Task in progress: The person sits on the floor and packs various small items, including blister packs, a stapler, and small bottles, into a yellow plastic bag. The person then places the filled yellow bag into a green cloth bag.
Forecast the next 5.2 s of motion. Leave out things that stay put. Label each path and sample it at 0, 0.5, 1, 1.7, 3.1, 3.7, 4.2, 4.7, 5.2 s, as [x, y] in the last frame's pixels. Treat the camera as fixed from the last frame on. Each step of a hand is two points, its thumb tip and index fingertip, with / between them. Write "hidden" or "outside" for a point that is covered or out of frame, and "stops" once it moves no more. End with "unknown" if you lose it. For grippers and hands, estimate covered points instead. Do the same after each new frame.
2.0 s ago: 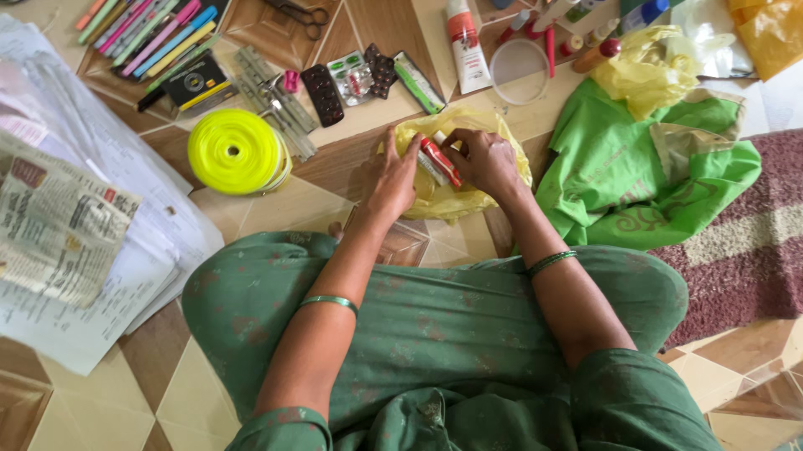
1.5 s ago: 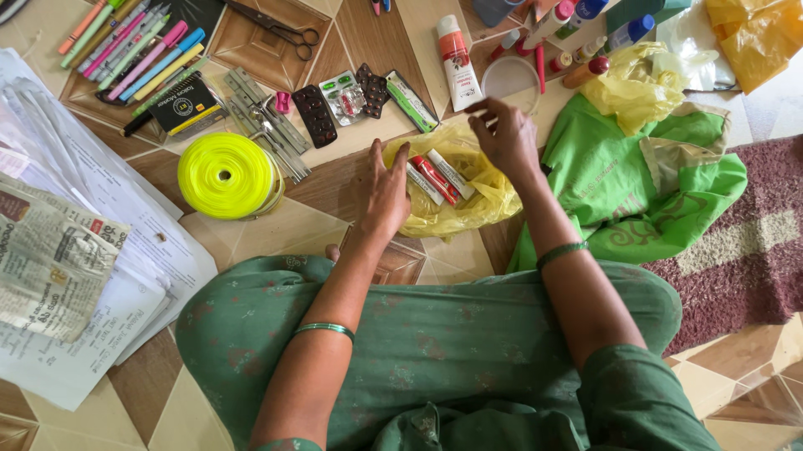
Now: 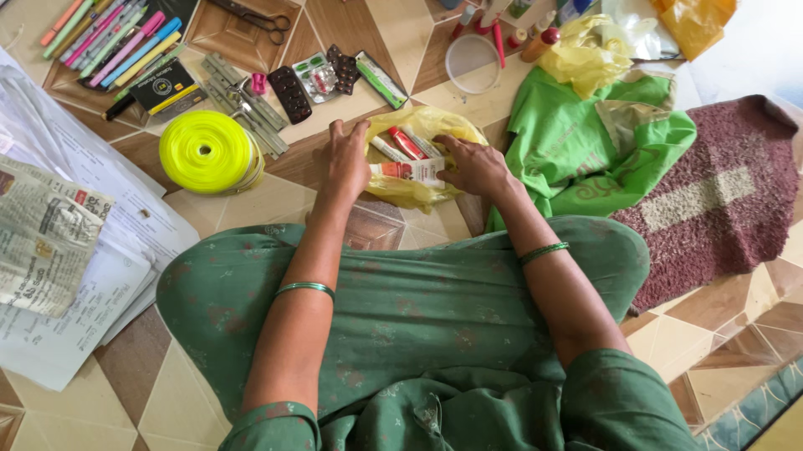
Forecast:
yellow plastic bag: [422, 160] [418, 157] [413, 152] [397, 148] [359, 145] [377, 137] [382, 145] [371, 149] [393, 134]
dark blister strip with orange pills: [343, 70] [343, 70] [343, 70] [343, 70] [343, 70] [343, 70] [354, 80] [365, 89] [375, 98]
left hand: [355, 164]/[363, 121] [362, 167]/[372, 122] [362, 167]/[384, 135] [359, 166]/[358, 113] [376, 159]/[368, 119] [369, 149]/[366, 116] [358, 145]/[358, 132] [372, 138]/[366, 136] [376, 155]/[372, 141]
right hand: [441, 176]/[439, 138] [439, 159]/[458, 118] [433, 133]/[439, 122] [431, 118]/[426, 92] [378, 86]/[370, 50] [419, 157]/[411, 119] [390, 126]/[384, 118] unknown

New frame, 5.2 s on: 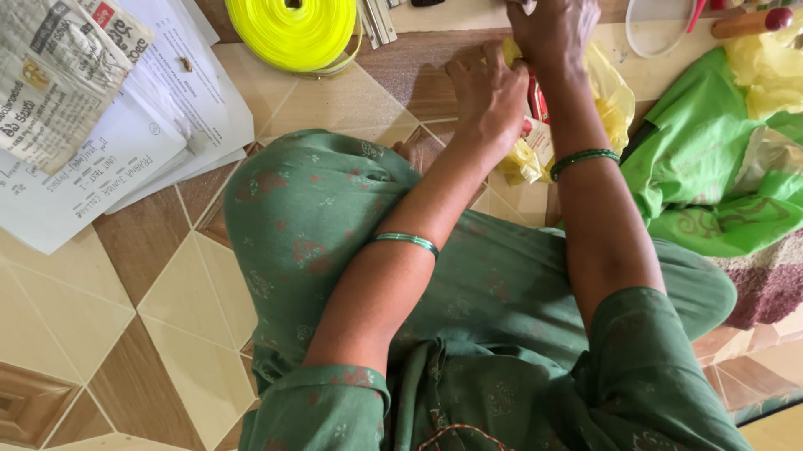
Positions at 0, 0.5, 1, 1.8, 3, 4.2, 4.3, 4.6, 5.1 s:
yellow plastic bag: [590, 113] [614, 149] [713, 230] stops
dark blister strip with orange pills: [527, 5] [621, 54] [613, 116] [612, 103] [611, 100] [621, 117] stops
left hand: [507, 98]/[508, 74] [518, 62]/[521, 43] [597, 131]/[616, 93] [598, 83]/[617, 47] [579, 86]/[567, 93] [612, 100]/[621, 109] [619, 103]/[626, 112] [620, 110]/[625, 118] [614, 107]/[621, 116]
right hand: outside [641, 43]/[660, 30] [622, 115]/[632, 100] [612, 117]/[606, 111] [639, 115]/[649, 86] [615, 130]/[652, 94] [617, 130]/[652, 96] [614, 126]/[645, 97] [632, 129]/[649, 103]

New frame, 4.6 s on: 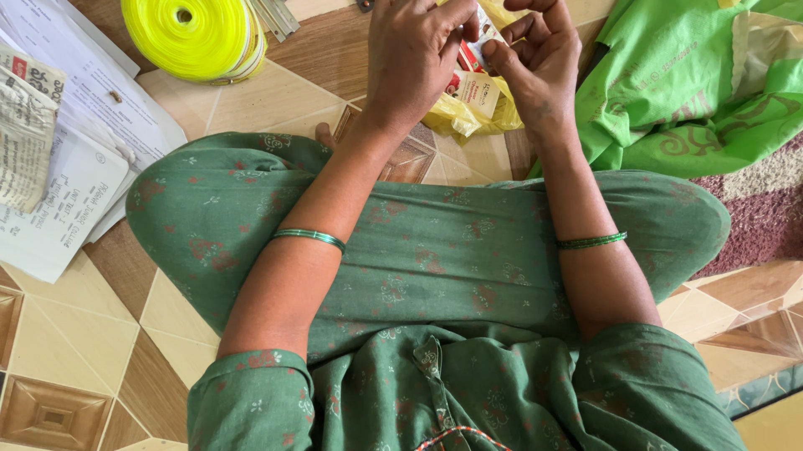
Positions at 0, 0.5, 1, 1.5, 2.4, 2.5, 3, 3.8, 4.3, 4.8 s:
yellow plastic bag: [474, 100] [474, 100] [474, 100] [466, 54] [488, 52] [490, 50] [469, 73] stops
dark blister strip with orange pills: [483, 36] [480, 38] [474, 41] [443, 44] hidden hidden hidden hidden hidden hidden
small brown blister strip: hidden hidden hidden hidden outside outside [447, 37] [481, 18] [486, 28] [480, 30]
left hand: [464, 24]/[463, 29] [460, 23]/[459, 28] [458, 20]/[458, 26] outside [422, 68]/[417, 56] [420, 69]/[418, 61] [437, 21]/outside [471, 17]/outside [485, 28]/[491, 7] [478, 31]/[480, 9]
right hand: [488, 45]/[510, 7] [500, 43]/[508, 11] [490, 49]/[498, 27] [493, 46]/[487, 24] outside outside [478, 50]/[476, 38] [493, 48]/outside [502, 32]/[509, 15] [507, 28]/[504, 13]

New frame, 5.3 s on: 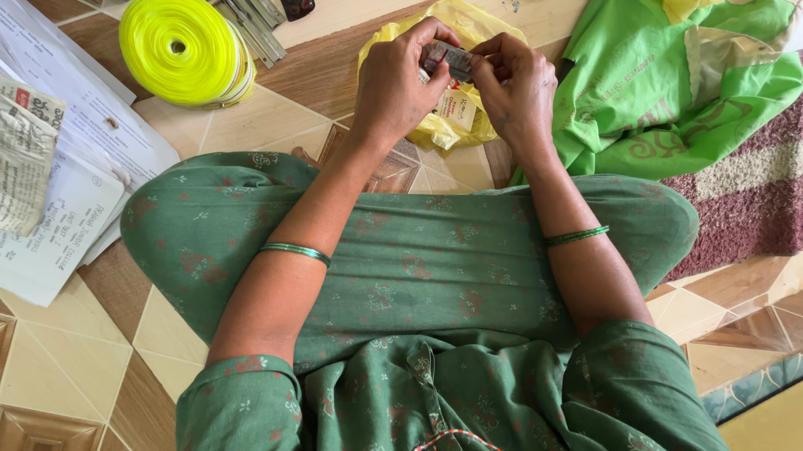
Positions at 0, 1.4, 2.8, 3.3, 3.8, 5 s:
yellow plastic bag: [452, 100] [452, 100] [452, 100] [452, 100] [452, 100] [443, 77]
small brown blister strip: [450, 61] [434, 57] hidden [441, 46] stops
left hand: [447, 60]/[450, 42] [445, 58]/[432, 45] [475, 79]/[436, 21] [482, 141]/[508, 105] [395, 30]/[380, 32] [391, 34]/[382, 15]
right hand: [478, 57]/[477, 55] [458, 74]/[466, 62] [470, 9]/outside unknown

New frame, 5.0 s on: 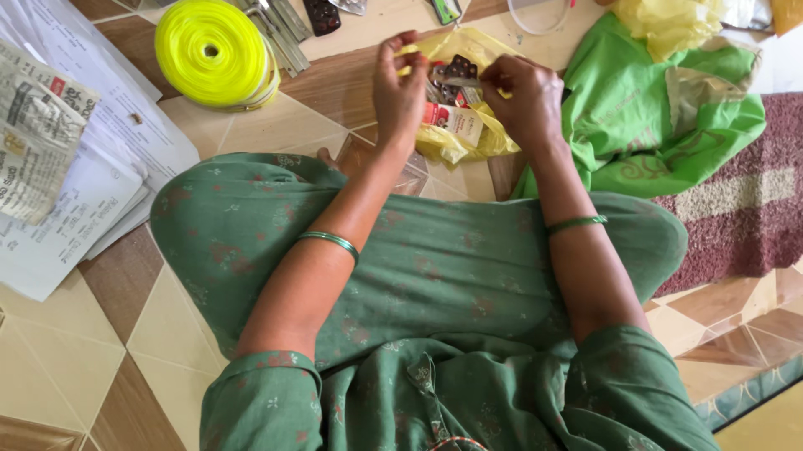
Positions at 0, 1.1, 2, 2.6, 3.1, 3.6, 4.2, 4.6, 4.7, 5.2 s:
yellow plastic bag: [462, 100] [480, 87] [465, 103] stops
silver blister pack with red pills: hidden hidden [484, 58] [440, 88] [440, 88] hidden hidden hidden hidden hidden
silver blister pack with green capsules: hidden hidden [352, 4] [352, 4] [352, 4] [352, 4] [456, 46] [486, 75] [488, 74] [493, 72]
left hand: [423, 58]/[415, 41] [401, 52]/[386, 31] [468, 57]/[467, 32] [422, 44]/[420, 32] [396, 62]/[384, 47] [390, 48]/[374, 42] [447, 61]/[449, 44] [468, 73]/[477, 67] [470, 71]/[478, 68] [474, 67]/[485, 63]
right hand: [484, 84]/[484, 76] outside/[409, 11] [500, 63]/[497, 69] [478, 82]/[476, 73] [409, 32]/[406, 13] [367, 31]/[388, 10] [477, 94]/[495, 32] [519, 71]/[518, 53] [523, 70]/[519, 55] [529, 67]/[524, 53]

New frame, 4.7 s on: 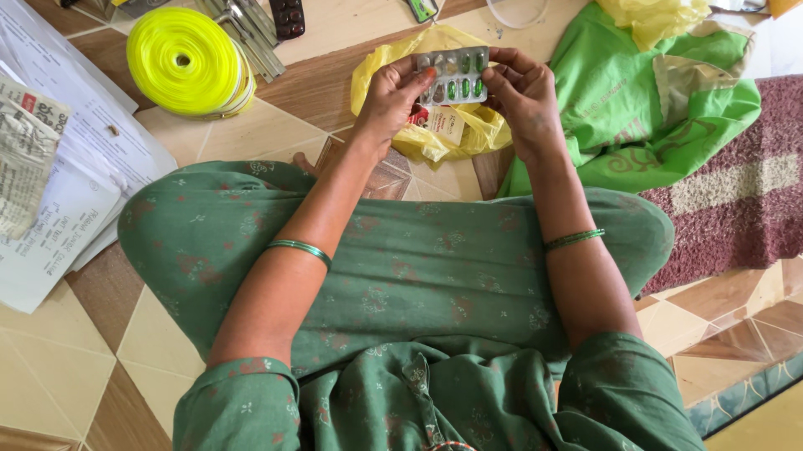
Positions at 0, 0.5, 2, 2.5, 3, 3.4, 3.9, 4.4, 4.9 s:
yellow plastic bag: [437, 113] [437, 113] [444, 85] [447, 86] [441, 104] [441, 104] [441, 104] [434, 96] [487, 50]
silver blister pack with green capsules: [452, 76] [457, 75] hidden hidden [436, 95] [436, 95] hidden hidden hidden
large dark brown blister pack: [287, 18] [287, 18] [287, 18] [307, 33] [410, 37] [472, 66] [427, 88] [427, 88] hidden
left hand: [435, 74]/[443, 71] [438, 71]/[448, 66] [365, 65]/[363, 58] [383, 81]/[371, 70] [403, 42]/[400, 46] [442, 63]/[448, 49] [396, 46]/[398, 20] [370, 86]/[357, 63] outside

